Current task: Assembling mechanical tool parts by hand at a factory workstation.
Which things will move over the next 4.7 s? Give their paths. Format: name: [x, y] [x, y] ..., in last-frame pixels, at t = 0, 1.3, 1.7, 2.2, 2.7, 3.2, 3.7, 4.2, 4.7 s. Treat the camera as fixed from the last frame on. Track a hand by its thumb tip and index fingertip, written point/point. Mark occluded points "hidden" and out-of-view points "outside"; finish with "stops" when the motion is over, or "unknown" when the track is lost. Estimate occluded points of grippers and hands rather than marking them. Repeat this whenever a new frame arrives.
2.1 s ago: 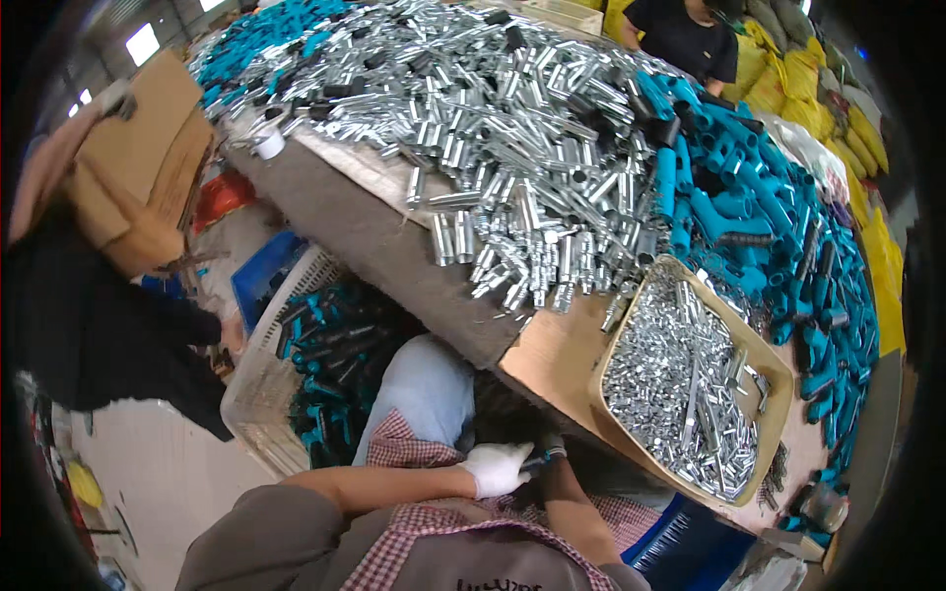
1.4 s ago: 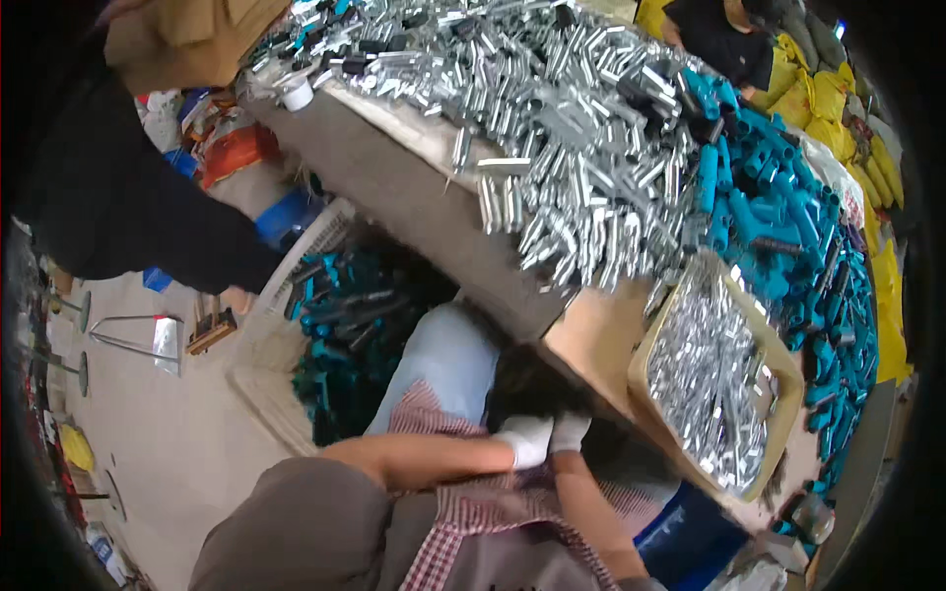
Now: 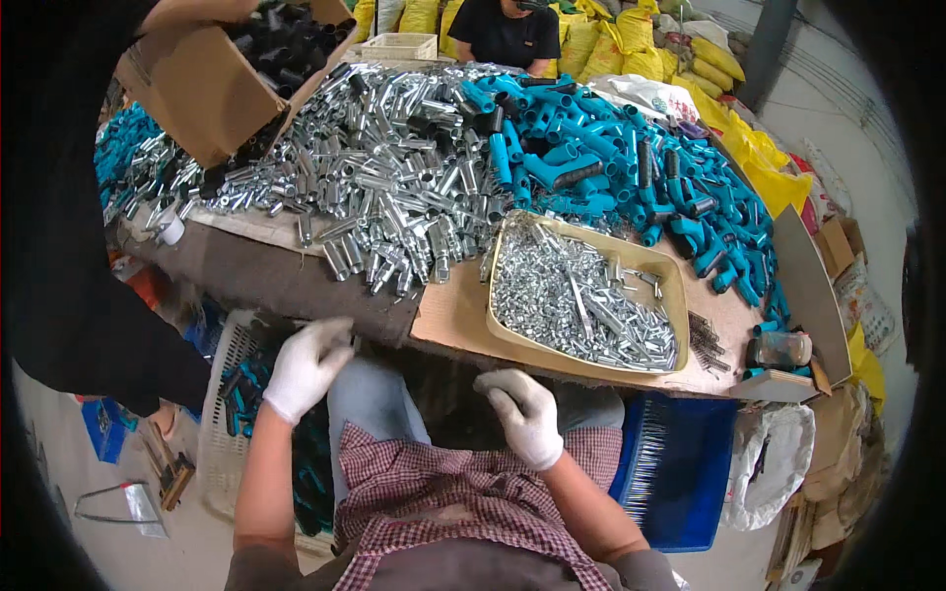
left hand: [349, 355]/[345, 324] [258, 183]/[244, 189] [259, 188]/[243, 198] [276, 181]/[256, 181] [279, 170]/[264, 170] [282, 170]/[266, 165] [292, 148]/[274, 144] [407, 75]/[387, 71] [456, 76]/[441, 56]
right hand: [495, 394]/[482, 381] [358, 325]/[345, 267] [365, 320]/[347, 265] [368, 315]/[352, 258] [369, 312]/[360, 253] [371, 315]/[361, 258] [371, 314]/[356, 259] [368, 314]/[354, 260] [378, 307]/[369, 254]

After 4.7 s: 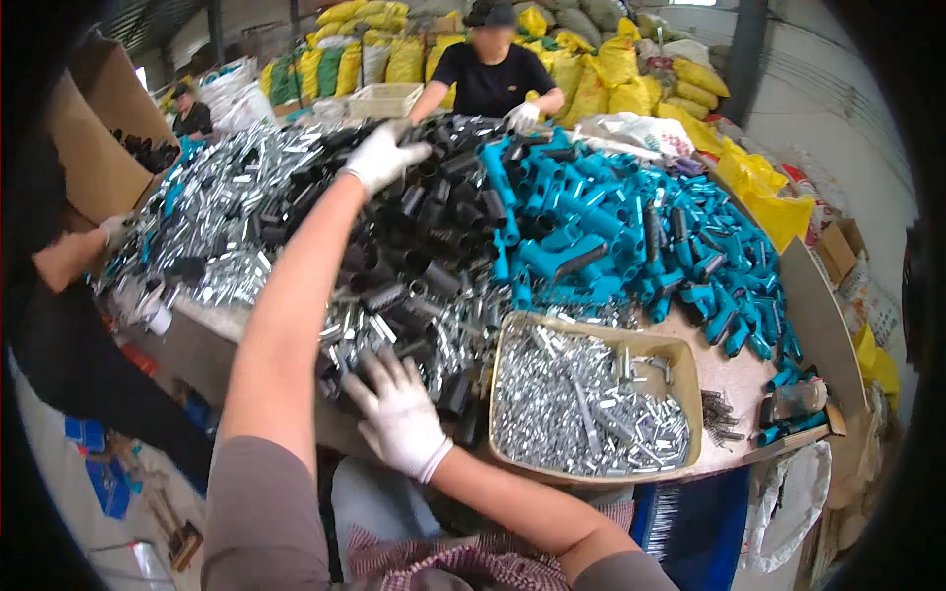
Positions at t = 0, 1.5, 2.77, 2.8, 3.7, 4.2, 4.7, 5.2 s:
chrome metal socket tube: hidden hidden hidden hidden [170, 404] [421, 288] [445, 469] [450, 551]
slotted steel sleeve with rod: hidden hidden [389, 457] [399, 452] [356, 437] [407, 492] [550, 514] [523, 549]
left hand: [429, 150]/[412, 124] [248, 296]/[243, 272] [358, 461]/[349, 447] [360, 458]/[354, 444] [188, 385]/[190, 377] [439, 314]/[428, 298] [461, 501]/[451, 473] [466, 565]/[455, 538]
right hand: [368, 424]/[351, 374] [379, 447]/[367, 415] [402, 459]/[399, 437] [409, 457]/[403, 440] [371, 446]/[367, 426] [433, 483]/[416, 473] [555, 537]/[532, 494] [515, 558]/[510, 533]

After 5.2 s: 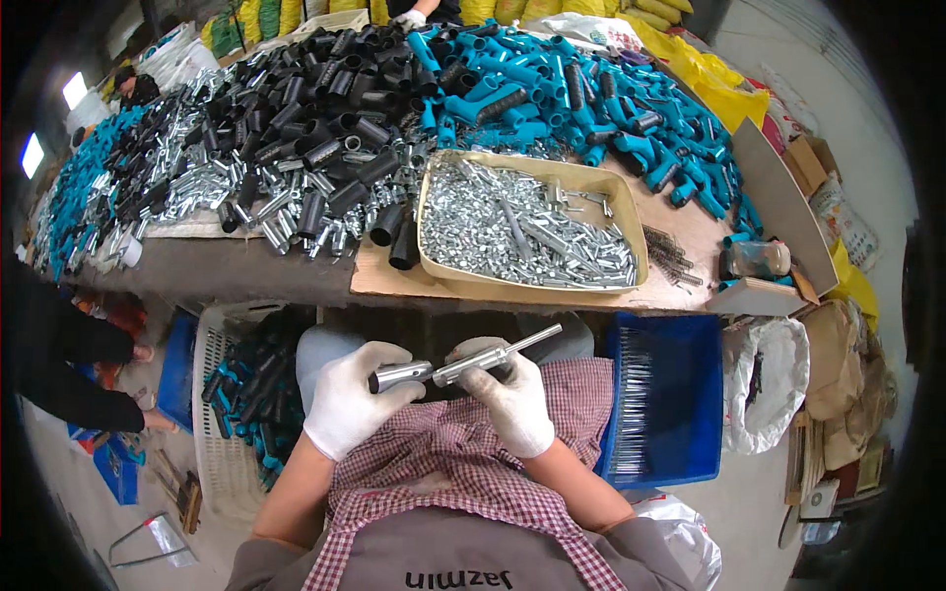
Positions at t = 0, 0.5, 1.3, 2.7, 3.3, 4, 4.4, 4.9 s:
chrome metal socket tube: [399, 375] [421, 380] [398, 391] [376, 330] [427, 408] [432, 394] [444, 387] [394, 381]
slotted steel sleeve with rod: [471, 365] [436, 374] [410, 387] [446, 353] [462, 407] [465, 387] [475, 370] [422, 353]
steel plunger rod: hidden hidden hidden hidden hidden hidden [645, 360] [473, 393]
left hand: [417, 392]/[404, 360] [425, 390]/[420, 368] [428, 408]/[416, 379] [367, 325]/[364, 294] [441, 426]/[448, 399] [446, 404]/[449, 386] [459, 399]/[458, 376] [405, 393]/[408, 362]
right hand: [462, 372]/[458, 351] [427, 397]/[433, 366] [462, 177]/[464, 171] [492, 360]/[484, 356] [487, 412]/[477, 388] [619, 398]/[620, 387] [643, 361]/[643, 356] [465, 406]/[459, 384]

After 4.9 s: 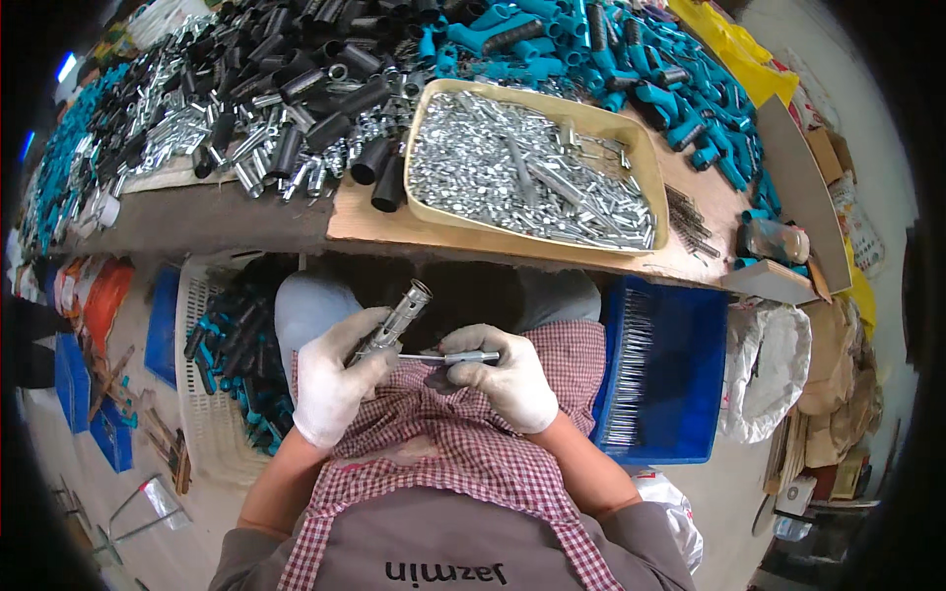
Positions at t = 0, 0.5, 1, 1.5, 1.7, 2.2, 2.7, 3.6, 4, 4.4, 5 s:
chrome metal socket tube: [372, 343] [361, 341] [357, 369] [380, 381] [367, 364] [349, 342] [358, 338] [383, 382] [394, 405] hidden hidden
slotted steel sleeve with rod: [405, 310] [398, 313] [408, 349] [421, 371] [423, 341] [388, 317] [402, 317] [419, 374] hidden hidden hidden
steel plunger rod: [461, 358] [446, 348] [495, 328] hidden hidden hidden hidden hidden hidden hidden hidden
teal plastic handle housing: hidden hidden hidden hidden hidden hidden [536, 86] [490, 356] [447, 395] [443, 391] [460, 364]
left hand: [383, 357]/[389, 320] [377, 352]/[381, 325] [377, 383]/[374, 345] [404, 395]/[403, 363] [393, 378]/[389, 350] [368, 353]/[377, 340] [380, 345]/[378, 324] [407, 401]/[411, 355] [428, 429]/[432, 376] [461, 425]/[468, 370] [448, 401]/[449, 350]
right hand: [452, 373]/[446, 347] [438, 361]/[439, 346] [488, 340]/[489, 320] [439, 356]/[449, 342] [479, 303]/[467, 274] [555, 22]/[550, 3] [549, 72]/[555, 62] [513, 370]/[498, 331] [466, 398]/[452, 366] [453, 398]/[441, 355] [621, 222]/[622, 217]

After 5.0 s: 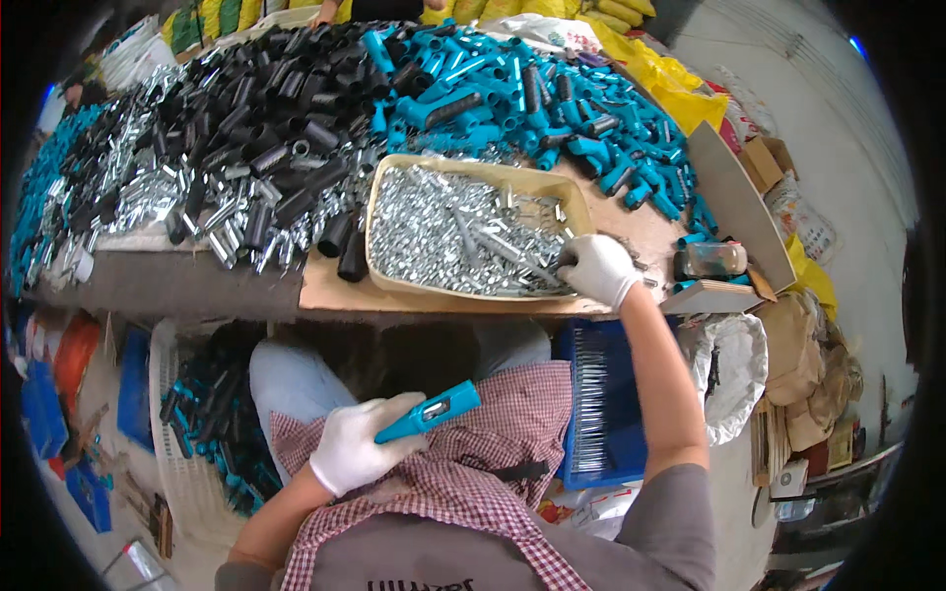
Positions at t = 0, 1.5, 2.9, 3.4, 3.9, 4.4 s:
teal plastic handle housing: [430, 412] [391, 422] [368, 389] [365, 394] [387, 385] [362, 359]
left hand: [424, 445]/[419, 400] [400, 438]/[398, 408] [361, 422]/[344, 356] [363, 415]/[349, 340] [376, 419]/[369, 380] [351, 398]/[344, 366]
right hand: [563, 270]/[564, 265] [417, 417]/[414, 406] [375, 339]/[373, 331] [392, 410]/[370, 375] [432, 239]/[432, 236] [437, 214]/[444, 199]

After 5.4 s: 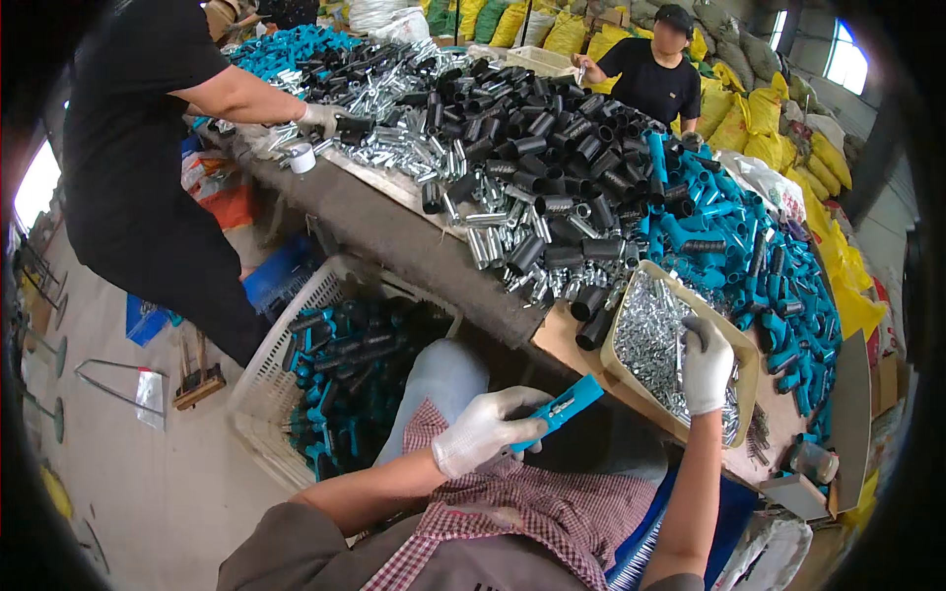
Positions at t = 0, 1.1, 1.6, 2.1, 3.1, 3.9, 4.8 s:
chrome metal socket tube: hidden hidden [492, 449] [471, 444] [491, 490] hidden hidden
teal plastic handle housing: [559, 409] [567, 404] [531, 381] [505, 376] [563, 453] [564, 453] [589, 437]
black grip sleeve: [588, 303] [588, 303] [588, 303] [611, 277] [624, 420] [580, 454] [610, 439]
left hand: [544, 428]/[549, 407] [536, 429]/[553, 402] [512, 397]/[531, 377] [485, 386]/[502, 372] [539, 467]/[550, 451] [569, 482]/[566, 438] [588, 471]/[589, 419]
right hand: [693, 334]/[691, 321] [563, 423]/[570, 413] [538, 377]/[542, 361] [614, 289]/[628, 271] [647, 414]/[635, 387] [717, 430]/[722, 418] [635, 450]/[636, 439]

